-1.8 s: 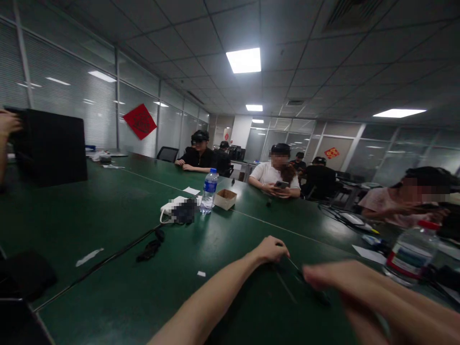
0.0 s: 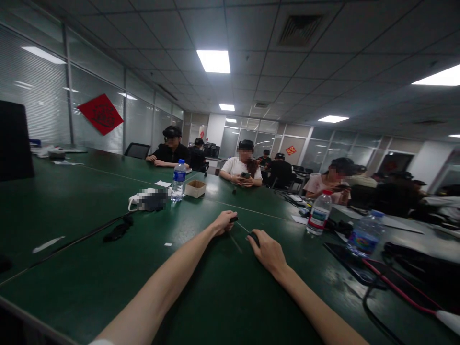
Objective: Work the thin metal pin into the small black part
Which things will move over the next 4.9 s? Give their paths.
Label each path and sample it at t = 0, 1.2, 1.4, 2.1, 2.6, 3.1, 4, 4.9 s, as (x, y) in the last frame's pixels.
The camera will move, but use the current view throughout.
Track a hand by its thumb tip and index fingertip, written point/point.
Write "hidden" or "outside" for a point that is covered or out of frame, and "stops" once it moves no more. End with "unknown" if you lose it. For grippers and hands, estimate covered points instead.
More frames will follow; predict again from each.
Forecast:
left hand: (238, 210)/(235, 217) (244, 214)/(236, 219) stops

